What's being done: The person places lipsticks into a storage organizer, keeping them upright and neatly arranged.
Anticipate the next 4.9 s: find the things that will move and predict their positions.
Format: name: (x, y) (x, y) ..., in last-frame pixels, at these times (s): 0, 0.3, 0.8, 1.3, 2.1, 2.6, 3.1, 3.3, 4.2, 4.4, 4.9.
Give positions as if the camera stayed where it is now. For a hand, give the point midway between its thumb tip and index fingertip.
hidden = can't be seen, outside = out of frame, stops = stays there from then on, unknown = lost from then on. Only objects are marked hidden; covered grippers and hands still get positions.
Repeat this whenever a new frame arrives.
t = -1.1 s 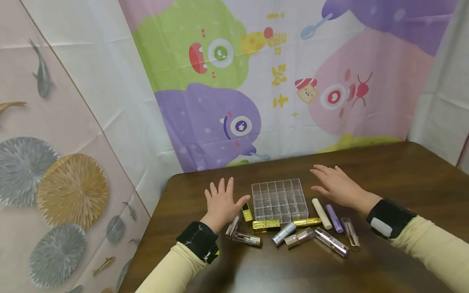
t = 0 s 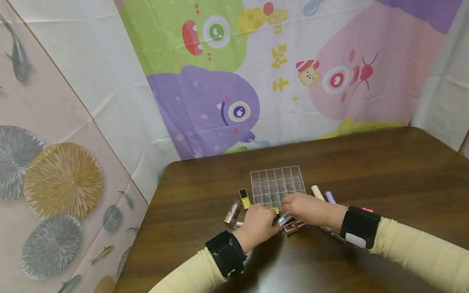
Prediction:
silver lipstick tube: (284, 219) (282, 220) (281, 220) (280, 216) (267, 171) (261, 161) (259, 162) (256, 165) (254, 174) stops
left hand: (271, 221) (271, 222) (267, 222) (266, 217) (253, 175) (247, 166) (239, 170) (237, 171) (233, 173) (233, 175) (233, 176)
right hand: (281, 210) (280, 217) (282, 217) (284, 211) (268, 169) (261, 160) (258, 156) (255, 160) (250, 166) stops

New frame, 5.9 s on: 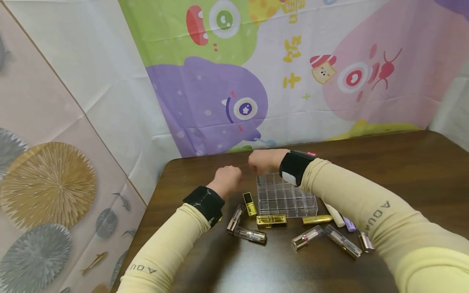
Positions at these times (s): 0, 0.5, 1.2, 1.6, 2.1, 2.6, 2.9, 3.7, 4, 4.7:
cream lipstick tube: (335, 216) (335, 216) (335, 216) (335, 216) (335, 210) (328, 206) (329, 207) (318, 174) (303, 174) (278, 177)
clear-capped rose-gold lipstick: (366, 242) (366, 242) (366, 242) (366, 242) (366, 242) (368, 238) (369, 239) (376, 238) stops
left hand: (235, 181) (234, 182) (237, 183) (235, 191) (231, 200) (231, 201) (232, 201) (234, 194) (239, 185) (268, 177)
right hand: (257, 168) (266, 150) (303, 167) (322, 193) (326, 206) (328, 209) (329, 210) (319, 174) (304, 173) (281, 176)

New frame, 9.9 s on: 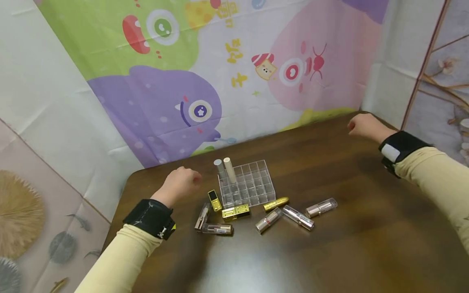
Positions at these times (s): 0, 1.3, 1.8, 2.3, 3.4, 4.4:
clear-capped rose-gold lipstick: (322, 208) (319, 207) (318, 203) (294, 155) (239, 160) (238, 166)
left hand: (196, 183) (198, 200) (197, 200) (196, 200) (193, 202) (192, 206)
right hand: (342, 133) (320, 204) (319, 201) (296, 155) (238, 157) (234, 163)

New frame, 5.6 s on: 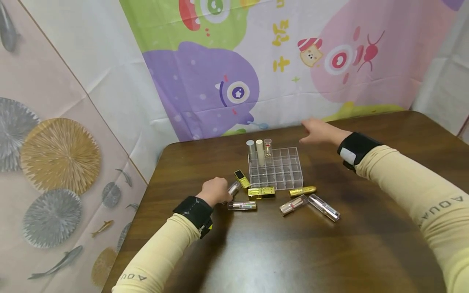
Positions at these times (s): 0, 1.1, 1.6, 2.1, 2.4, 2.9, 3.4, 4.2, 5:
clear-capped rose-gold lipstick: (233, 190) (240, 155) (256, 142) (279, 142) (280, 146) (280, 147) (284, 143) (282, 132) (285, 144)
left hand: (224, 195) (225, 154) (245, 136) (268, 134) (271, 138) (272, 142) (275, 137) (271, 134) (231, 157)
right hand: (295, 137) (304, 137) (311, 139) (312, 140) (313, 142) (313, 141) (295, 142) (285, 142) (286, 137)

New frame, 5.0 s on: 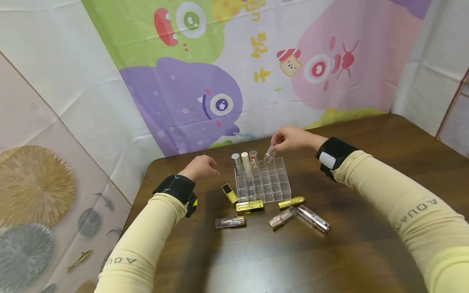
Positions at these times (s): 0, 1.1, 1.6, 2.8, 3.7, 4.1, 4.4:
clear-capped rose-gold lipstick: (270, 154) (261, 160) stops
clear-capped rose-gold lipstick: (231, 222) (231, 222) (231, 222) (231, 210) (220, 153) (236, 139) (255, 133)
left hand: (216, 170) (213, 180) (210, 187) (218, 213) (204, 157) (214, 142) (235, 135)
right hand: (270, 147) (258, 157) (264, 150) (307, 156) (311, 154) (312, 155) (317, 156)

